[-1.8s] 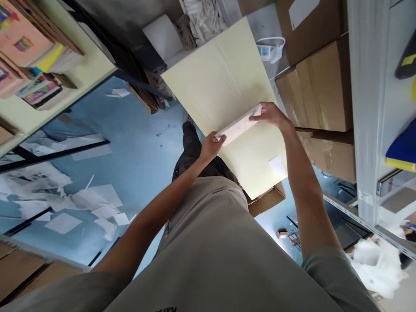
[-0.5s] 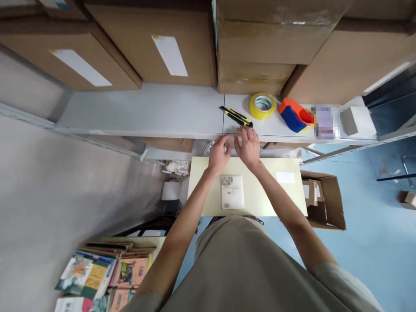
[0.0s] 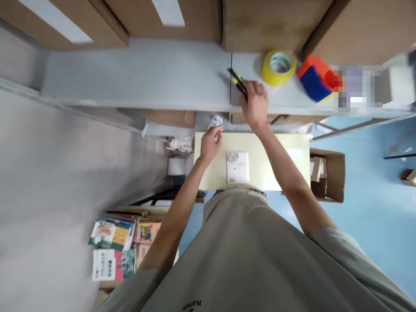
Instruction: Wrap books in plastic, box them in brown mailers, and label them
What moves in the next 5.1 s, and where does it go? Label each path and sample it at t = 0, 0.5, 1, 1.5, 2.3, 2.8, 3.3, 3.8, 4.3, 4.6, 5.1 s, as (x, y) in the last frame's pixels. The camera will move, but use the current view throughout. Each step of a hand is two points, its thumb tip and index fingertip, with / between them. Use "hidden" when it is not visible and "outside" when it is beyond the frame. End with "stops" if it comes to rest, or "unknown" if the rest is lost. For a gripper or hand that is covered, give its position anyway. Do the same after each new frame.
yellow and black utility knife: (239, 83) (244, 167) (230, 162) (227, 160) (227, 167) (227, 178) (229, 190) (249, 116) (237, 79) (245, 83) (245, 83)
left hand: (218, 137)/(223, 131) (227, 171)/(229, 162) (224, 168)/(225, 159) (226, 169)/(226, 157) (227, 168)/(226, 157) (227, 170)/(226, 156) (226, 169)/(224, 155) (236, 143)/(241, 132) (231, 133)/(235, 124) (230, 170)/(229, 167) (236, 174)/(232, 171)
right hand: (240, 94)/(239, 86) (242, 169)/(244, 163) (229, 167)/(231, 157) (224, 163)/(228, 155) (227, 171)/(227, 161) (230, 184)/(228, 174) (233, 196)/(230, 189) (251, 129)/(252, 113) (243, 85)/(240, 77) (244, 147)/(243, 144) (244, 168)/(245, 168)

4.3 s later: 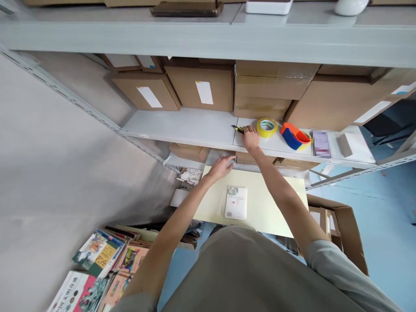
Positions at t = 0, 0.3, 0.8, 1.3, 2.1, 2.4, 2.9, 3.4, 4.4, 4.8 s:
plastic-wrapped white book: (236, 202) (236, 202) (237, 201) (266, 206) (336, 214) (278, 185) (233, 179) (226, 180) (216, 182) (214, 180)
left hand: (232, 164)/(236, 158) (230, 200)/(230, 197) (236, 206)/(232, 204) (263, 205)/(259, 205) (329, 205)/(324, 205) (280, 187)/(273, 190) (218, 182)/(218, 178) (210, 182)/(212, 184) (208, 183)/(211, 177) (203, 188)/(205, 186)
right hand: (243, 133)/(242, 129) (244, 179)/(244, 177) (244, 201)/(245, 202) (263, 203)/(266, 207) (348, 216)/(336, 210) (288, 188)/(287, 184) (239, 177)/(237, 183) (229, 178)/(229, 184) (217, 184)/(223, 182) (217, 184)/(222, 183)

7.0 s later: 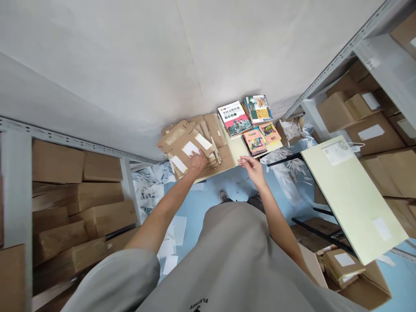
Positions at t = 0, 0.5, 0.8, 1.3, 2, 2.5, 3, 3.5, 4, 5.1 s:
brown cardboard mailer box: (190, 152) (145, 127) (213, 137) (322, 159) (365, 191) (365, 191) (355, 190) (358, 192) (359, 193) (362, 191)
left hand: (210, 155)/(203, 150) (137, 149)/(145, 154) (200, 143)/(197, 159) (331, 143)/(322, 147) (370, 163)/(370, 165) (378, 169)/(373, 171) (360, 169)/(358, 170) (372, 176)/(363, 175) (376, 182)/(363, 174) (371, 179)/(379, 173)
right hand: (242, 159)/(239, 158) (254, 154)/(248, 153) (290, 149)/(280, 147) (361, 174)/(354, 172) (395, 205)/(390, 209) (394, 204)/(391, 206) (402, 218)/(386, 212) (414, 217)/(392, 210) (412, 210)/(393, 214) (410, 206)/(403, 205)

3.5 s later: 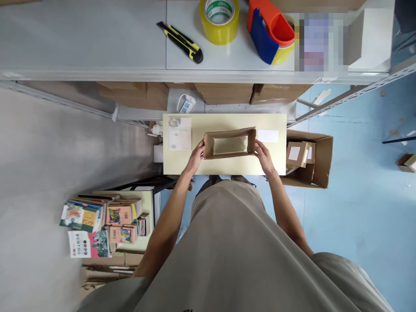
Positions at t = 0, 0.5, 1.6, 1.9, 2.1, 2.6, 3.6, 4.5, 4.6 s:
brown cardboard mailer box: (229, 143) (229, 145) (227, 141) (228, 139) (228, 139) (228, 139) (222, 139) stops
orange and blue tape dispenser: (271, 31) (271, 31) (271, 31) (271, 31) (271, 31) (271, 31) (270, 29) (226, 132) (223, 135)
left hand: (205, 144)/(208, 138) (214, 144)/(206, 140) (209, 145)/(207, 131) (208, 142)/(207, 137) (209, 141)/(208, 135) (209, 136)/(207, 135) (225, 73)/(228, 61) (216, 148)/(214, 148) (212, 151)/(212, 150)
right hand: (255, 143)/(250, 139) (245, 144)/(251, 147) (242, 141)/(247, 130) (243, 140)/(244, 138) (243, 138)/(244, 136) (244, 134)/(249, 135) (268, 47)/(276, 35) (215, 143)/(224, 138) (211, 144)/(220, 141)

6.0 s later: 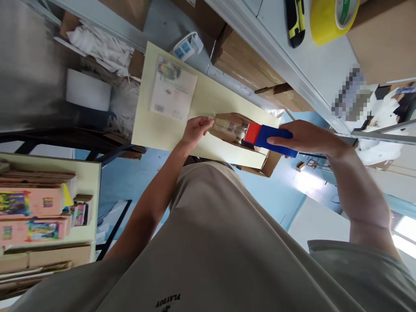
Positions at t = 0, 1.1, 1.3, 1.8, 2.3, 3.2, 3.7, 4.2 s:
brown cardboard mailer box: (231, 129) (239, 129) (244, 128) (244, 131) (243, 134) (227, 132) stops
orange and blue tape dispenser: (270, 139) (261, 141) (261, 142) (258, 139) (258, 142) (283, 151) (263, 148) (254, 149)
left hand: (218, 118)/(210, 124) (236, 149)/(231, 118) (242, 146)/(240, 114) (232, 136)/(235, 127) (231, 134)/(231, 124) (214, 122)/(212, 124) (216, 122)/(212, 124) (218, 121)/(214, 123)
right hand: (263, 142)/(280, 146) (255, 143)/(267, 146) (255, 144)/(267, 147) (255, 140)/(268, 144) (258, 142)/(263, 145) (283, 153)/(287, 156) (265, 148)/(267, 151) (257, 151)/(258, 152)

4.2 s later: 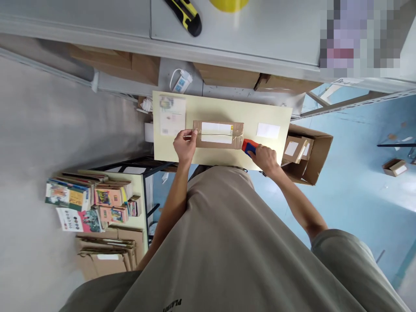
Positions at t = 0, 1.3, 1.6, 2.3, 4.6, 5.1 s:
plastic-wrapped white book: (172, 115) (172, 115) (172, 115) (172, 115) (172, 115) (162, 115)
orange and blue tape dispenser: (251, 149) (299, 12) stops
left hand: (194, 129)/(193, 132) (200, 116)/(201, 107) (204, 135)/(201, 133) (198, 133)/(198, 136) (163, 125)/(161, 123) unknown
right hand: (250, 151)/(257, 152) (260, 98)/(275, 76) (233, 135)/(238, 134) (237, 138)/(237, 138) (187, 135)/(189, 131) unknown

